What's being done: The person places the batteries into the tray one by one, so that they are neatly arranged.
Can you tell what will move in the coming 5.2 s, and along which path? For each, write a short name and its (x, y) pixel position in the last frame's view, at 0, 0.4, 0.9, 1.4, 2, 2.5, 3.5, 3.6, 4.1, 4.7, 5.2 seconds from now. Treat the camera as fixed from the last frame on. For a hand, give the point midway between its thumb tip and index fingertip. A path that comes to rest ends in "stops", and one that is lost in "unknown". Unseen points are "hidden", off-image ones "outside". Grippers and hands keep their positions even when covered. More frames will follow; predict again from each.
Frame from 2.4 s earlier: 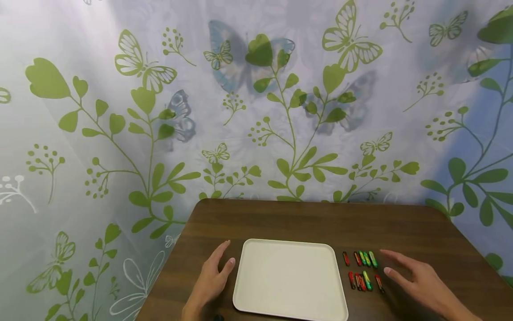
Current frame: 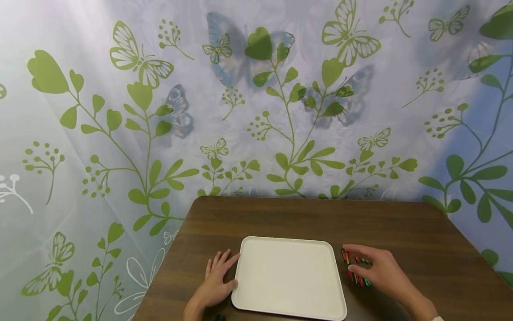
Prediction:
red and black battery: (348, 259) (313, 254) (281, 254) (257, 259) (247, 268) (242, 269) stops
left hand: (242, 270) (242, 270) (242, 270) (242, 270) (242, 272) (241, 272) (242, 277) stops
right hand: (349, 259) (315, 256) (282, 255) (259, 261) (246, 271) (240, 270) (290, 263) (298, 264) (343, 265) (369, 273) (368, 276)

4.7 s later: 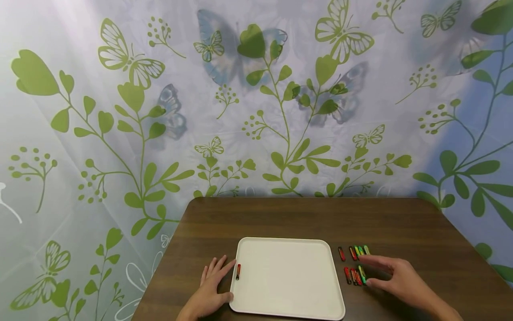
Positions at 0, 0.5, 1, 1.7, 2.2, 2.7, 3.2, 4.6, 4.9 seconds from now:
green and yellow battery: (362, 275) (362, 275) (360, 270) (312, 255) (283, 251) (258, 258) (248, 268) (242, 272) (242, 272)
right hand: (366, 271) (365, 274) (364, 270) (316, 254) (286, 250) (262, 258) (251, 268) (265, 265) (276, 262)

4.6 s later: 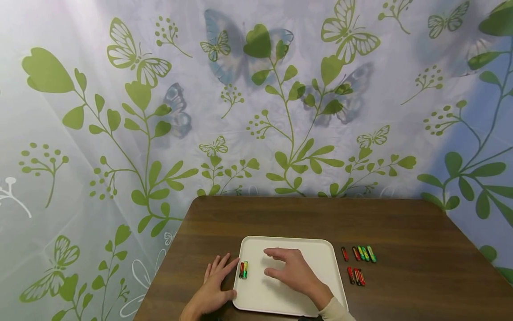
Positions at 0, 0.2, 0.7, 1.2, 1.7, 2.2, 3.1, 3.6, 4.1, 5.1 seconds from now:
red and black battery: (362, 277) (362, 277) (362, 277) (362, 277) (362, 277) (362, 277) (362, 275) (336, 262) (293, 260) (250, 269)
right hand: (268, 263) (279, 260) (306, 262) (334, 269) (356, 276) (365, 278) (362, 275) (339, 264) (296, 261) (252, 269)

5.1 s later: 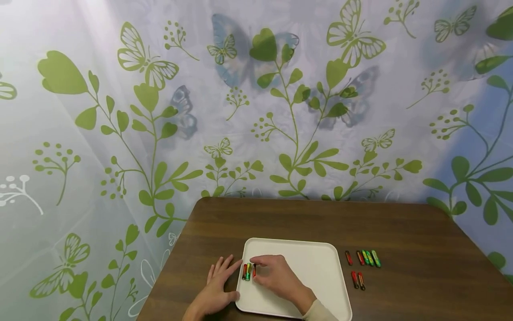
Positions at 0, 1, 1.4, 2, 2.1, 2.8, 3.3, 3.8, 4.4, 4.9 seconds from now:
red and black battery: (362, 282) (362, 282) (362, 282) (362, 282) (362, 282) (362, 282) (362, 282) (362, 282) (359, 277) (332, 263)
right hand: (255, 271) (265, 269) (283, 267) (316, 268) (322, 269) (352, 278) (363, 280) (363, 280) (359, 279) (334, 266)

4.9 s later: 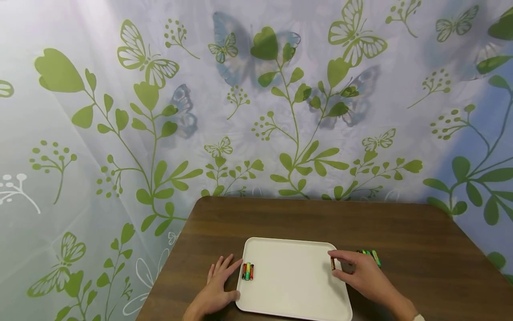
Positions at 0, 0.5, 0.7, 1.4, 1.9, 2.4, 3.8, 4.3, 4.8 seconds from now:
red and black battery: (333, 263) (292, 263) (281, 260) (258, 270) stops
right hand: (335, 266) (294, 264) (283, 262) (258, 271) (255, 273) (264, 268) (342, 273) (358, 280) (355, 281)

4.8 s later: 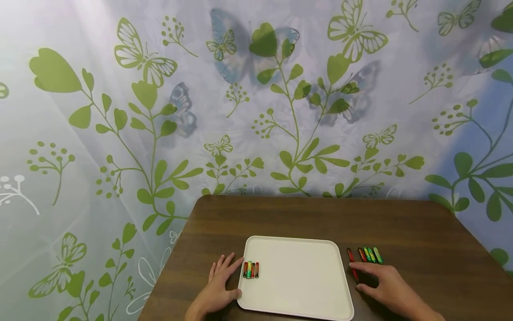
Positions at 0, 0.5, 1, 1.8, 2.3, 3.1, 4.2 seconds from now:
red and black battery: (355, 276) (354, 274) (348, 267) (289, 260) (266, 267) (261, 269) (260, 269)
right hand: (356, 278) (356, 278) (349, 270) (291, 262) (267, 269) (260, 271) (318, 260)

